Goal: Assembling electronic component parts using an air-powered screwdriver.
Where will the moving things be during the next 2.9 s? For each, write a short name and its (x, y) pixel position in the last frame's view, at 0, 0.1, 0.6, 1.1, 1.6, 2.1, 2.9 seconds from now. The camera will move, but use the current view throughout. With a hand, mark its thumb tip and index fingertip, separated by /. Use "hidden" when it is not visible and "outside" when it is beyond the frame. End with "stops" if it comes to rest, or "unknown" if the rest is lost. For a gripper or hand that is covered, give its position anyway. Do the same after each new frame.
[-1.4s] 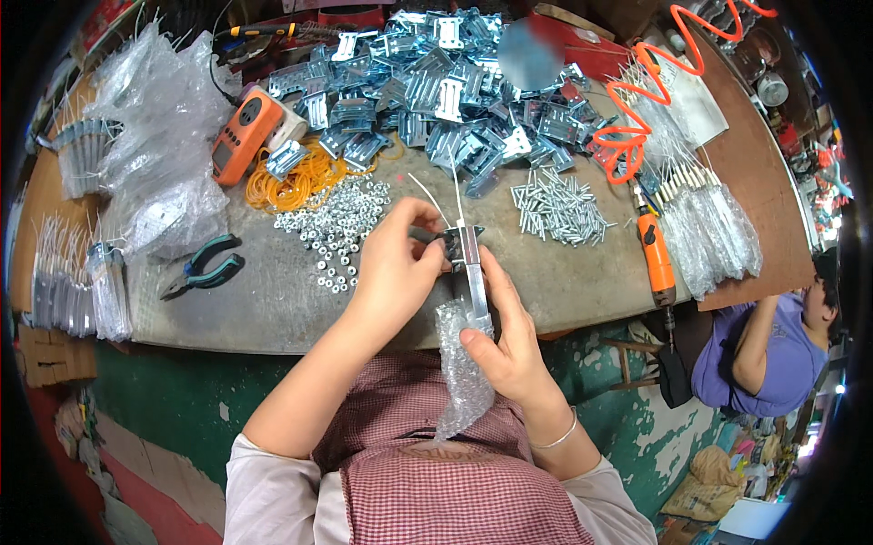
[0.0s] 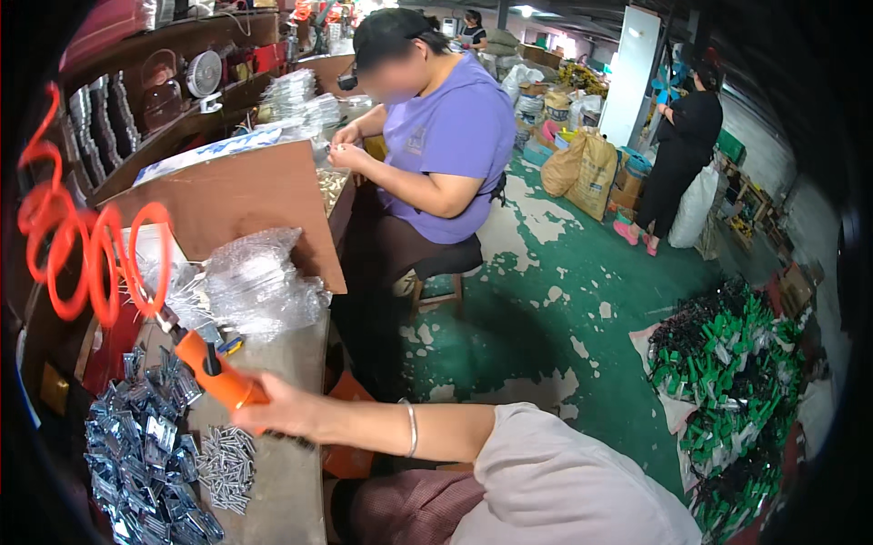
orange air-powered screwdriver with coiled hose: (229, 387) (230, 440) (244, 473) (270, 489) (247, 525) (248, 527) (256, 527)
right hand: (242, 423)/(226, 388) (219, 466)/(206, 459) (234, 499)/(221, 494) (271, 529)/(253, 516) (257, 477)/(246, 475) (257, 476)/(246, 475) (254, 471)/(238, 463)

